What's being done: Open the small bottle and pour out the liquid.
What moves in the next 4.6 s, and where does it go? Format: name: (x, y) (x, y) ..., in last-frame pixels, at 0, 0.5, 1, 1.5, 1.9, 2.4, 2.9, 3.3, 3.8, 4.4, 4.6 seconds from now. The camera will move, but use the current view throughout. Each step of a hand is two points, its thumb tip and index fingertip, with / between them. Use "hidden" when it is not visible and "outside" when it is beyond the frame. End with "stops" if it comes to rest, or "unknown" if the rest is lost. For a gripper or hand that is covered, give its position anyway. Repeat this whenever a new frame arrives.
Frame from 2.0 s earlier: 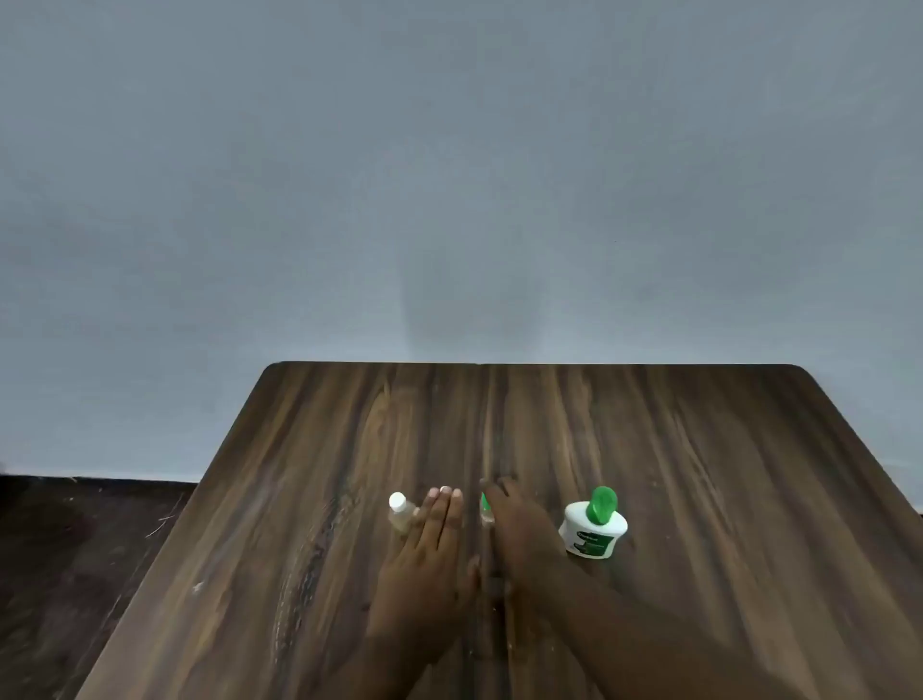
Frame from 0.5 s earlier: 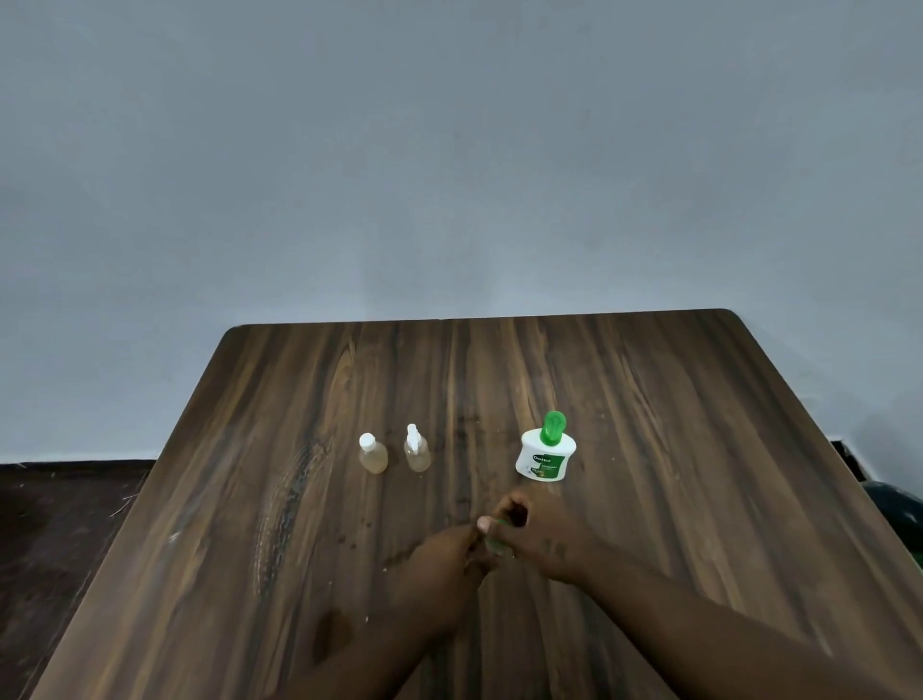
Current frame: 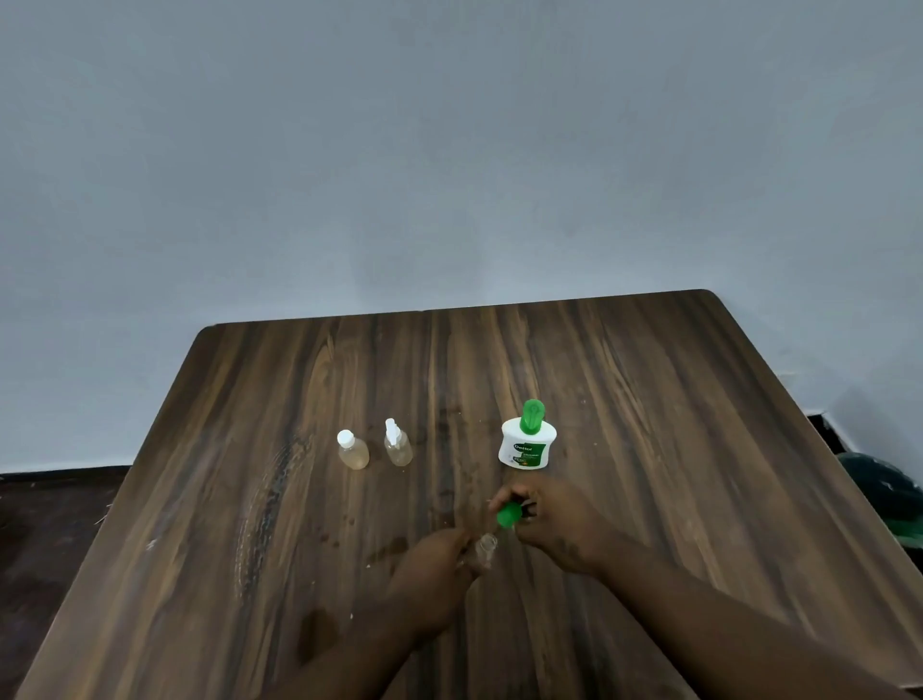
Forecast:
small clear plastic bottle: (479, 557) (508, 496) (519, 465) (527, 458) stops
green bottle cap: (509, 515) (568, 540) stops
left hand: (492, 551)/(483, 562) (517, 499)/(513, 481) (528, 460)/(524, 462) (533, 442)/(532, 445) stops
right hand: (525, 531)/(496, 517) (555, 553)/(560, 529) (533, 398)/(527, 397) (533, 404)/(530, 404) (531, 407)/(527, 408) (534, 405)/(532, 414) (529, 404)/(529, 415) stops

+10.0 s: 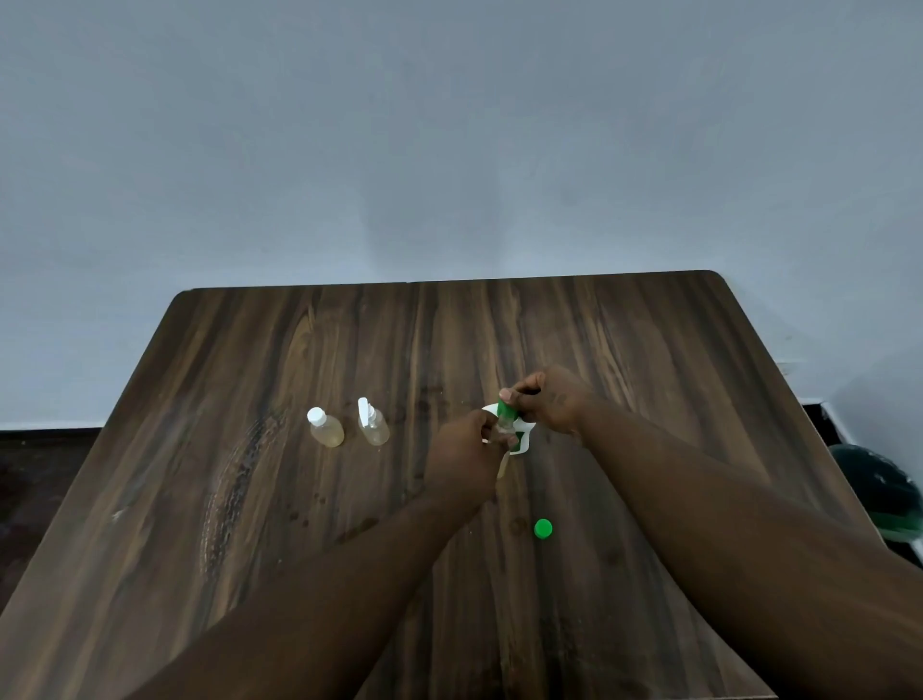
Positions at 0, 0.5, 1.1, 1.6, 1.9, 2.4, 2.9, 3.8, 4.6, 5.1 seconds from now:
right hand: (499, 393)/(506, 405) (502, 394)/(508, 405) (500, 393)/(508, 405) (499, 392)/(507, 406) (499, 394)/(506, 404) (500, 397)/(506, 406) (499, 390)/(501, 398) (504, 380)/(507, 400) (499, 388)/(490, 393) (496, 392)/(497, 396)

